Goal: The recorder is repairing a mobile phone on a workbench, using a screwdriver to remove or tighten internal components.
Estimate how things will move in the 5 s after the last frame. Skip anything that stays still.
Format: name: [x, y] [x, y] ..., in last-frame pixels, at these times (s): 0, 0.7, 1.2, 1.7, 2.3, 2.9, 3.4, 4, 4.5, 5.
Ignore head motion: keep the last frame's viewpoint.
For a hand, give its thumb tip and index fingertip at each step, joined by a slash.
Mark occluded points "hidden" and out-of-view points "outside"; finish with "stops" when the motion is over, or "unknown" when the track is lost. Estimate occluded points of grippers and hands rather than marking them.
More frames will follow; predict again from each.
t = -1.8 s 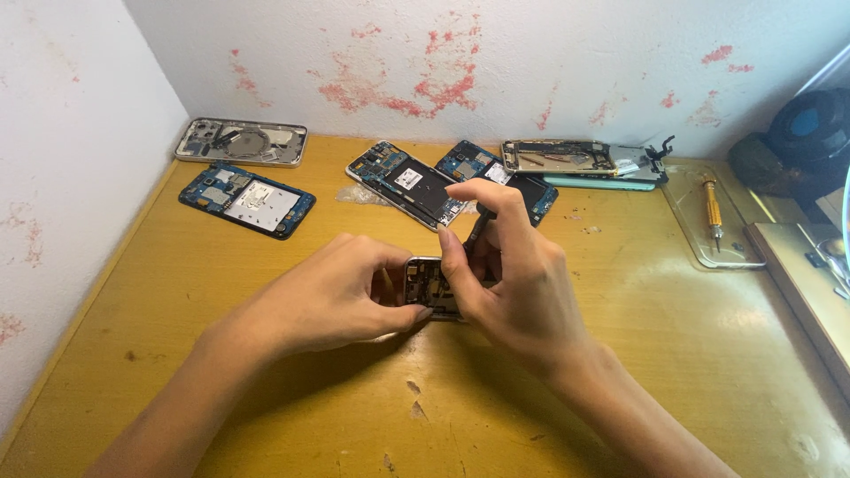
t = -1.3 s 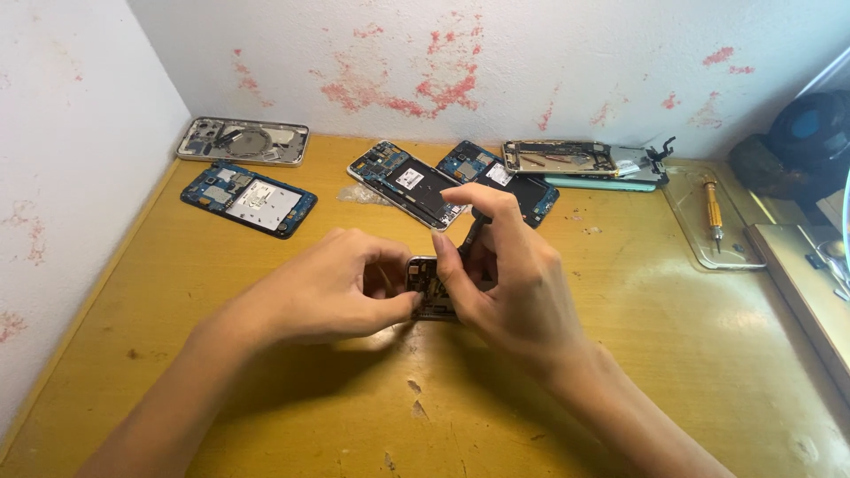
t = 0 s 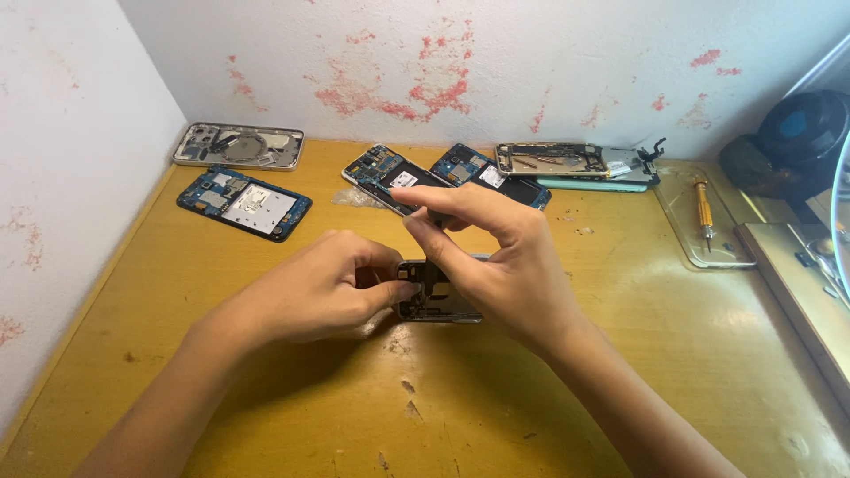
black precision screwdriver: [433, 255] [631, 188] [711, 187] [708, 190] [572, 208] [537, 224] [469, 226] [295, 206] [299, 193] [546, 226]
left hand: [410, 292]/[387, 309] [426, 276]/[424, 276] [420, 261]/[420, 260] [417, 257]/[418, 255] [475, 308]/[459, 266] [365, 192]/[362, 199] [225, 138]/[243, 158] [191, 138]/[228, 154] [223, 139]/[261, 164] [494, 325]/[470, 295]
right hand: [417, 232]/[400, 192] [640, 133]/[652, 87] [720, 154]/[740, 135] [719, 158]/[737, 138] [594, 159]/[597, 136] [547, 187]/[556, 153] [468, 188]/[473, 153] [260, 164]/[264, 148] [267, 150]/[266, 128] [551, 179]/[559, 150]

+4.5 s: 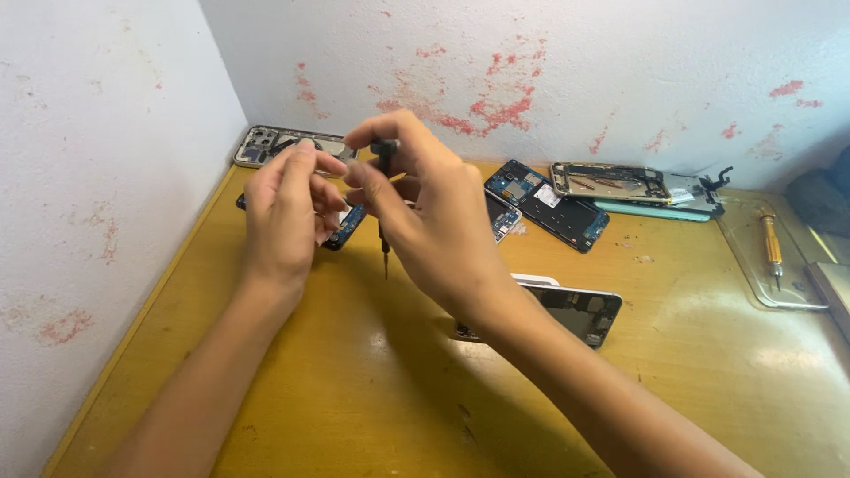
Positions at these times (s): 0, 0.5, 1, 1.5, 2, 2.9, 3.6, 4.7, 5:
black precision screwdriver: [384, 206] [636, 259] [634, 283] [630, 284] [632, 288] [631, 288] [634, 288] [633, 283] [629, 280]
left hand: [305, 146]/[335, 173] [572, 355]/[549, 322] [566, 355]/[546, 344] [563, 356]/[549, 347] [560, 358]/[545, 350] [556, 355]/[540, 348] [568, 366]/[533, 349] [503, 312]/[519, 282] [498, 310]/[522, 284]
right hand: [359, 163]/[359, 141] [649, 212]/[655, 183] [654, 239]/[659, 212] [649, 241]/[655, 216] [652, 243]/[656, 219] [648, 247]/[657, 221] [646, 248]/[661, 223] [610, 262]/[625, 235] [608, 262]/[618, 230]

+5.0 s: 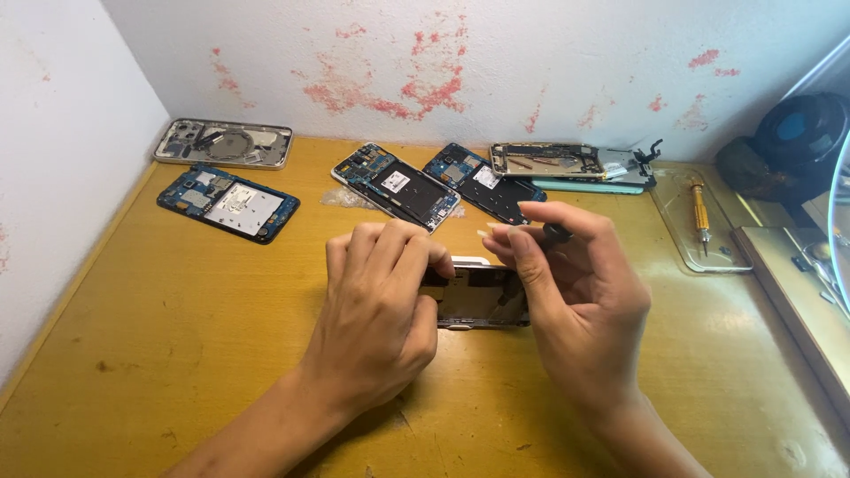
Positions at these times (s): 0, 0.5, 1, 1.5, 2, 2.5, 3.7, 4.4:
black precision screwdriver: [542, 256] [505, 262] [516, 250] [731, 201] [719, 217] [726, 215] [566, 245] [546, 255]
left hand: [419, 298]/[439, 269] [417, 294]/[438, 276] [414, 288]/[434, 278] [424, 299]/[433, 280] [419, 292]/[426, 278] [419, 295]/[426, 282] [476, 339]/[462, 291] [476, 325]/[464, 303]
right hand: [521, 240]/[529, 207] [499, 235]/[499, 184] [492, 265]/[509, 199] [740, 178]/[804, 130] [724, 196]/[772, 161] [735, 193]/[783, 163] [585, 215]/[594, 175] [552, 235]/[585, 178]

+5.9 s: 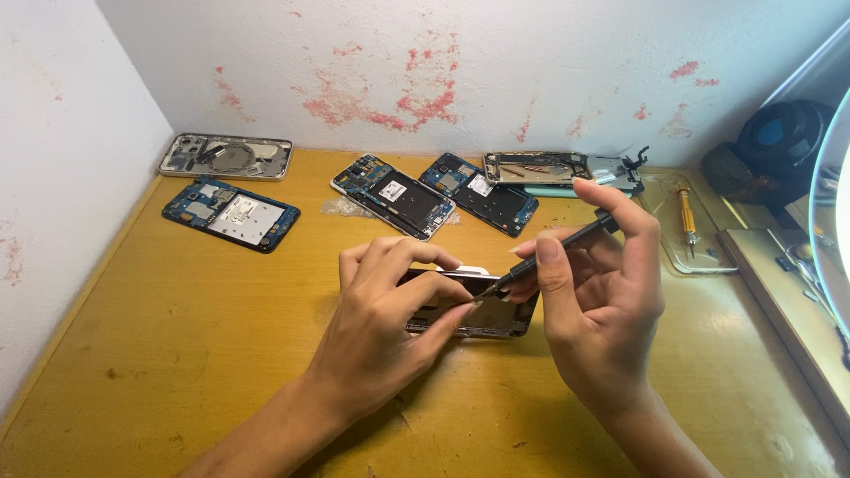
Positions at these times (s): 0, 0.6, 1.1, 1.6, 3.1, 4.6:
black precision screwdriver: [539, 259] [543, 260] [525, 263] [525, 263] [537, 265] [524, 277]
left hand: [465, 318]/[458, 301] [465, 319]/[447, 303] [441, 291]/[418, 285] [439, 290]/[422, 285] [452, 319]/[437, 305] [451, 313]/[436, 298]
right hand: [544, 242]/[584, 188] [545, 244]/[589, 188] [492, 273]/[511, 216] [491, 272]/[512, 217] [521, 265]/[583, 197] [494, 282]/[559, 224]

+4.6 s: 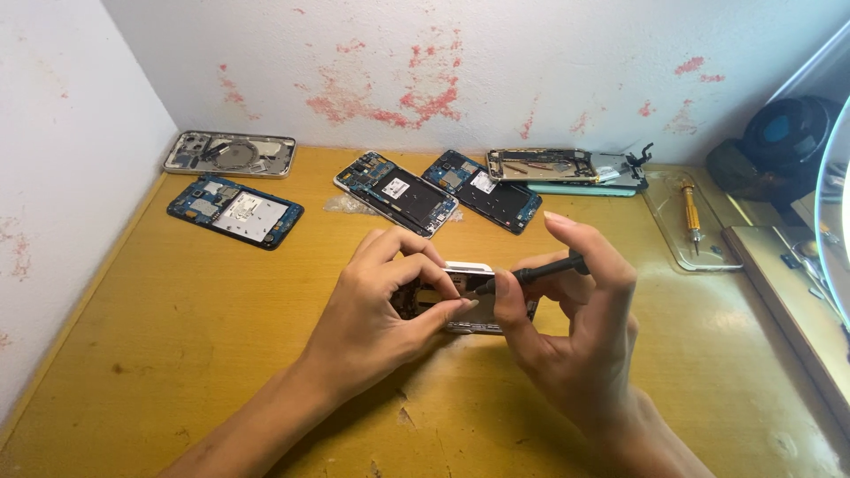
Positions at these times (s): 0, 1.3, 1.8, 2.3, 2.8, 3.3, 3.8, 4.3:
black precision screwdriver: [531, 275] [526, 264] [527, 266] [528, 265] [525, 265] [511, 270] [500, 262] [473, 274]
left hand: [459, 311]/[444, 296] [459, 330]/[450, 253] [454, 331]/[453, 256] [455, 332]/[454, 258] [445, 339]/[458, 259] [427, 294]/[434, 259] [422, 284]/[430, 259] [421, 285]/[428, 253]
right hand: [502, 280]/[567, 222] [494, 278]/[538, 210] [499, 277]/[546, 211] [500, 275]/[545, 209] [501, 272]/[545, 206] [485, 281]/[519, 212] [477, 274]/[497, 205] [479, 245]/[459, 190]

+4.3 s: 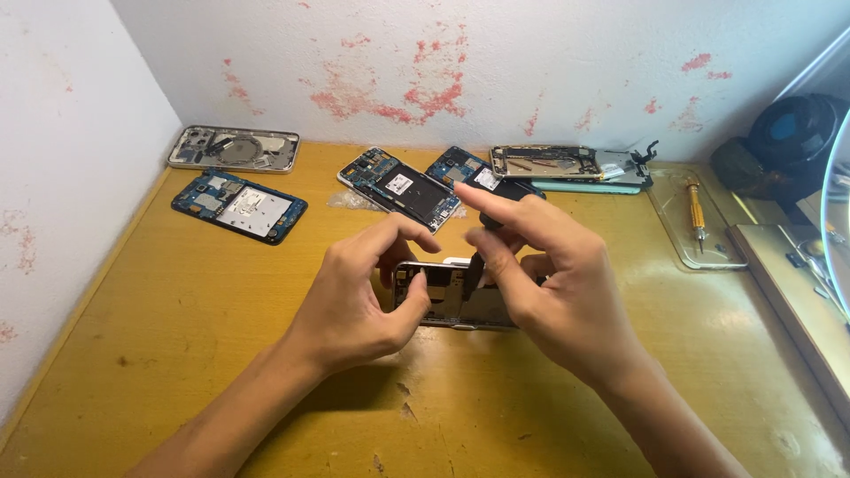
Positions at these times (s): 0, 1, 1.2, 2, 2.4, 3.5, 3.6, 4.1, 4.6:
black precision screwdriver: [474, 270] [476, 264] [572, 236] [552, 222] [572, 225] [633, 234] [538, 252] [519, 263] [664, 209]
opened silver phone chassis with black logic board: [462, 295] [462, 296] [473, 294] [360, 195] [378, 224] [397, 256] [400, 258] [429, 275] [429, 277]
white plastic phone stand: [462, 262] [462, 262] [462, 262] [512, 265] [745, 255] [762, 282] stops
left hand: [422, 280]/[430, 248] [422, 281]/[427, 262] [428, 278]/[433, 268] [306, 169]/[318, 166] [336, 193]/[346, 189] [354, 215]/[369, 206] [353, 221]/[368, 214] [414, 319]/[393, 251] [421, 317]/[397, 248]
right hand: [481, 240]/[461, 185] [475, 247]/[466, 183] [573, 201]/[584, 142] [512, 289]/[529, 251] [718, 279]/[777, 273] [649, 196]/[653, 140] [541, 235]/[557, 159] [489, 273]/[537, 201] [638, 205]/[725, 155]

